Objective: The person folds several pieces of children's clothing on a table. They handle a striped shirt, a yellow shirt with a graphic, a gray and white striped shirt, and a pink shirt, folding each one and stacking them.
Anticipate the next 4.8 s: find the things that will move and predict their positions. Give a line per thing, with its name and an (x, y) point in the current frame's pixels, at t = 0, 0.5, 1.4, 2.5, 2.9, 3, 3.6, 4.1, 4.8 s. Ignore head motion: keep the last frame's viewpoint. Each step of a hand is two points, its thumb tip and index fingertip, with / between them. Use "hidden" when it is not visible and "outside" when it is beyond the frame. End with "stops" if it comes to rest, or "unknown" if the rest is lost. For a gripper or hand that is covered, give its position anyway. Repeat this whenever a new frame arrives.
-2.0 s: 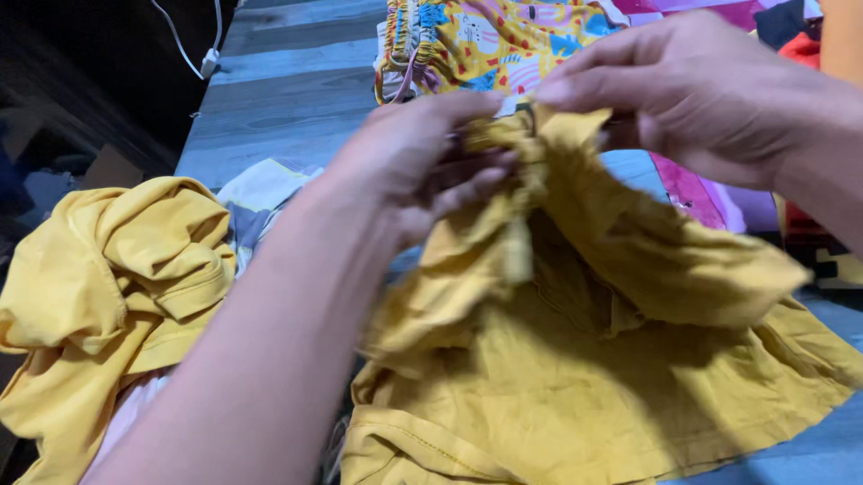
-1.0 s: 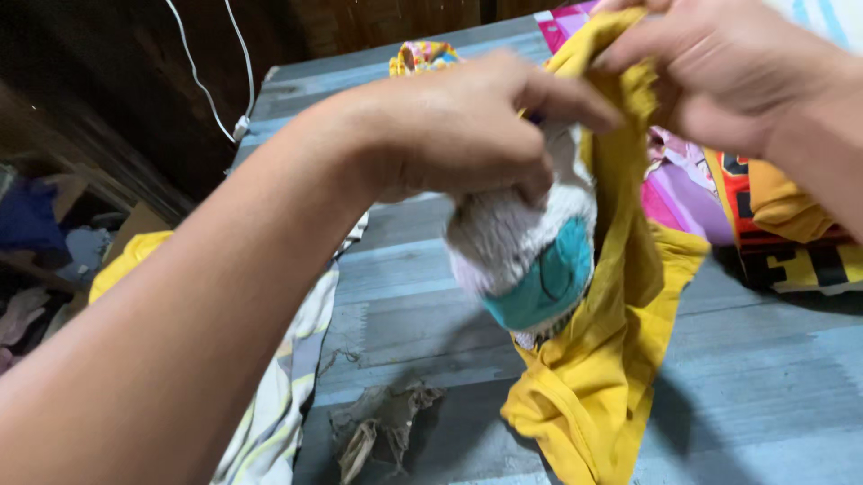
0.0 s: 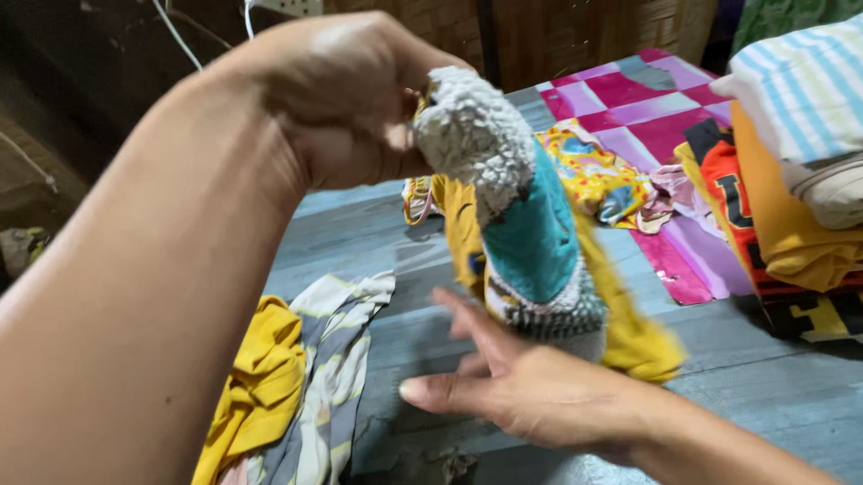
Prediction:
yellow T-shirt with bear graphic: (539, 242) (607, 171) (547, 333) (560, 372) (553, 374) (552, 374) (542, 355) (534, 351) (534, 351)
left hand: (445, 103)/(498, 102) outside/(450, 8) (396, 352)/(391, 313) (465, 316)/(473, 306) (443, 328)/(452, 311) (432, 330)/(441, 317) (380, 303)/(381, 307) (406, 268)/(393, 243) (444, 310)/(425, 272)
right hand: (414, 407)/(404, 346) (507, 255)/(506, 227) (737, 336)/(737, 308) (676, 286)/(662, 293) (691, 288)/(668, 276) (681, 298)/(665, 290) (704, 260)/(705, 250) (640, 230)/(653, 206) (580, 333)/(584, 279)

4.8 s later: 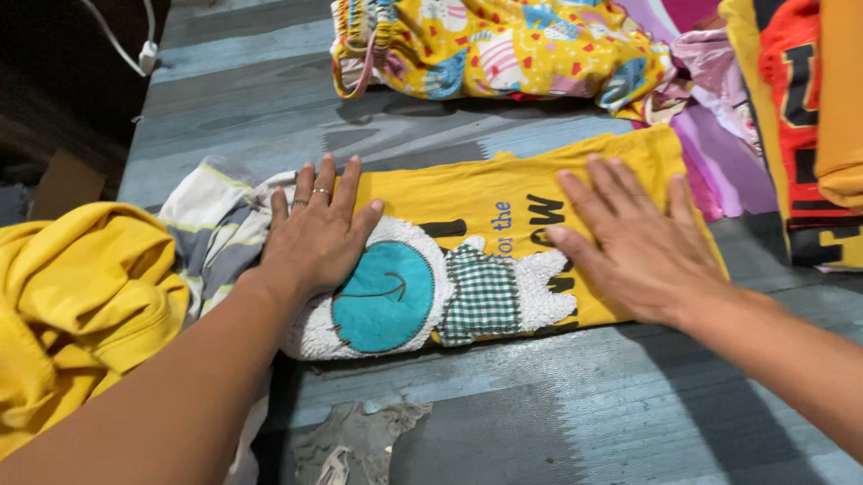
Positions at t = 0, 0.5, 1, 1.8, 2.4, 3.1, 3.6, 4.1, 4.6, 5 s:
yellow T-shirt with bear graphic: (499, 256) (499, 256) (499, 256) (517, 254) (640, 227) (609, 225) (590, 265) (638, 152) outside outside
left hand: (387, 201)/(361, 146) (411, 273)/(379, 208) (432, 245)/(389, 201) (393, 190)/(402, 189) (603, 150)/(531, 99) (585, 201)/(572, 133) (536, 229)/(506, 240) outside/(718, 7) outside outside
right hand: (559, 234)/(571, 163) (702, 251)/(714, 226) (488, 253)/(507, 162) (539, 208)/(522, 185) (712, 192)/(676, 183) (591, 278)/(616, 198) (670, 241)/(665, 264) outside/(737, 119) outside outside

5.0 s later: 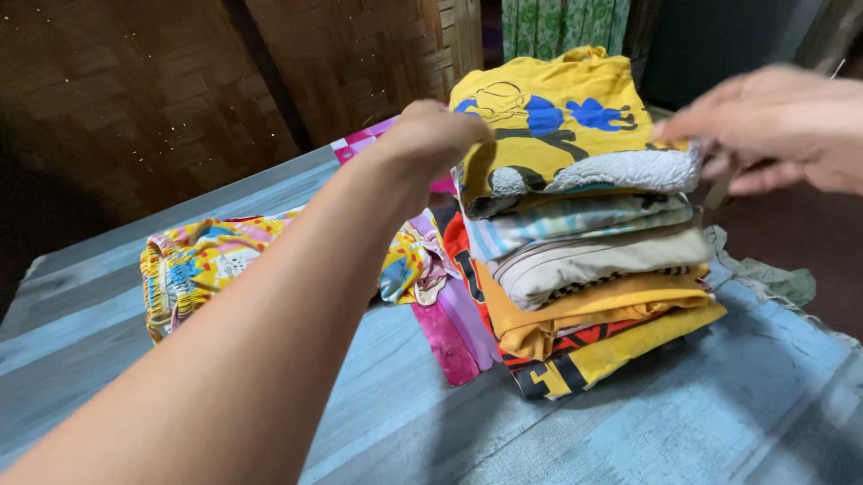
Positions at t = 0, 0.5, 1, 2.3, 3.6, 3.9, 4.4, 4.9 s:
yellow T-shirt with bear graphic: (566, 128) (527, 138) stops
gray and white striped shorts with neon drawstring: outside outside outside outside (336, 480) (268, 461) outside (331, 476)
left hand: (487, 133)/(461, 124) (547, 161)/(518, 127) (377, 293)/(347, 268) outside outside outside outside (136, 482)/(114, 450)
right hand: (659, 124)/(683, 141) (560, 154)/(542, 124) (404, 248)/(399, 216) outside (374, 453)/(386, 445) (360, 365)/(342, 356) (307, 477)/(330, 401) (325, 389)/(321, 406)

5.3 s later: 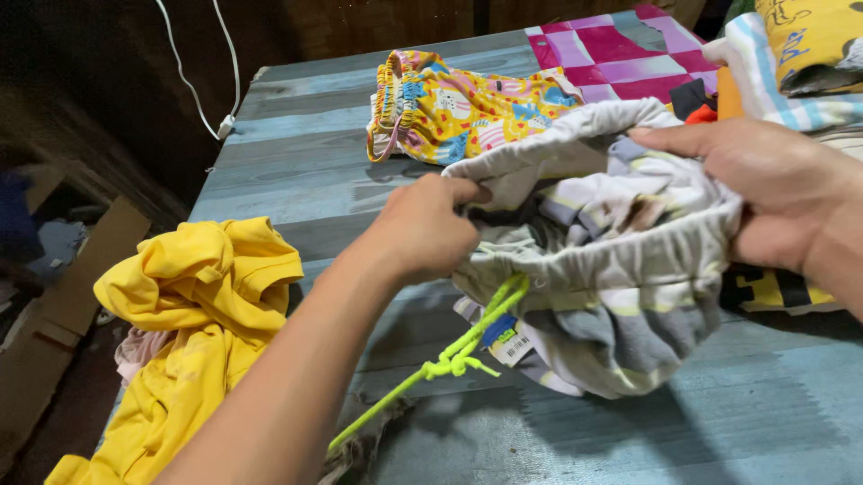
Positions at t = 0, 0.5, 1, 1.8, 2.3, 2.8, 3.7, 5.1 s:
gray and white striped shorts with neon drawstring: (593, 256) (644, 273) (590, 290) (640, 229) (551, 230) (514, 312) (644, 277) (482, 325)
left hand: (464, 233)/(487, 194) (550, 262)/(534, 189) (510, 168)/(468, 162) (473, 236)/(489, 246) (273, 135)/(273, 145) (444, 205)/(458, 213) (610, 238)/(632, 274) (535, 344)/(448, 180)
right hand: (636, 134)/(604, 153) (678, 151)/(637, 129) (657, 106)/(627, 108) (788, 30)/(682, 69) (745, 54)/(636, 98) (644, 260)/(624, 266) (807, 152)/(738, 141) (554, 286)/(569, 284)

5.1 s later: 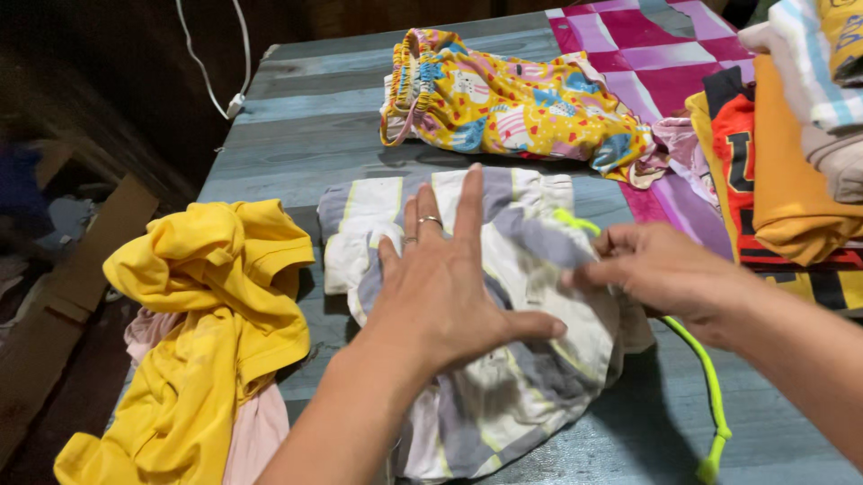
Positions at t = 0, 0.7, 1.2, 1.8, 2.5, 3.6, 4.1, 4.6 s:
gray and white striped shorts with neon drawstring: (492, 317) (553, 145) (454, 176) (257, 85) (279, 111) stops
plain yellow garment: (202, 323) (202, 323) (202, 323) (202, 323) (264, 300) (246, 270) (303, 280) (280, 247)
light pink garment: (256, 431) (256, 431) (256, 431) (256, 431) (256, 431) (256, 431) (256, 431) (321, 395)
left hand: (547, 336)/(462, 167) (543, 297)/(386, 89) (408, 144)/(439, 153) (246, 2)/(219, 24) (336, 183)/(312, 205) (260, 330)/(220, 334) (317, 222)/(302, 208) (255, 330)/(270, 278)
right hand: (566, 279)/(581, 277) outside (583, 63)/(546, 76) (547, 170)/(518, 190) (446, 253)/(443, 264) (433, 286)/(426, 290) outside/(354, 395) unknown

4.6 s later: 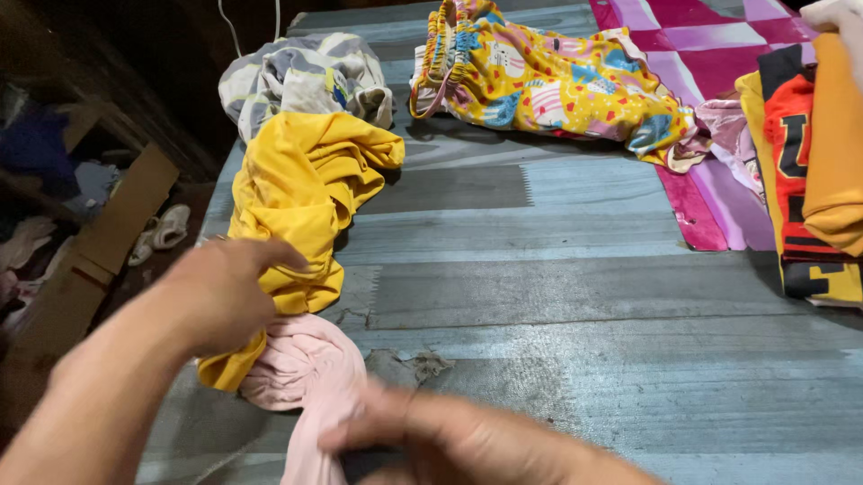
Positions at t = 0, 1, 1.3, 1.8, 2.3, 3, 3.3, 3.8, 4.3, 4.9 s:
light pink garment: (348, 382) (438, 329) (443, 326) (503, 222) (473, 219) (499, 214) (607, 186) (617, 262) (677, 245) (613, 203)
left hand: (269, 307)/(285, 255) (411, 364)/(385, 336) (419, 270)/(404, 288) (436, 234)/(427, 225) (584, 235)/(557, 216) (647, 194)/(624, 160) (481, 184)/(480, 180) (635, 171)/(598, 156) (638, 122)/(594, 160) (376, 132)/(408, 132)

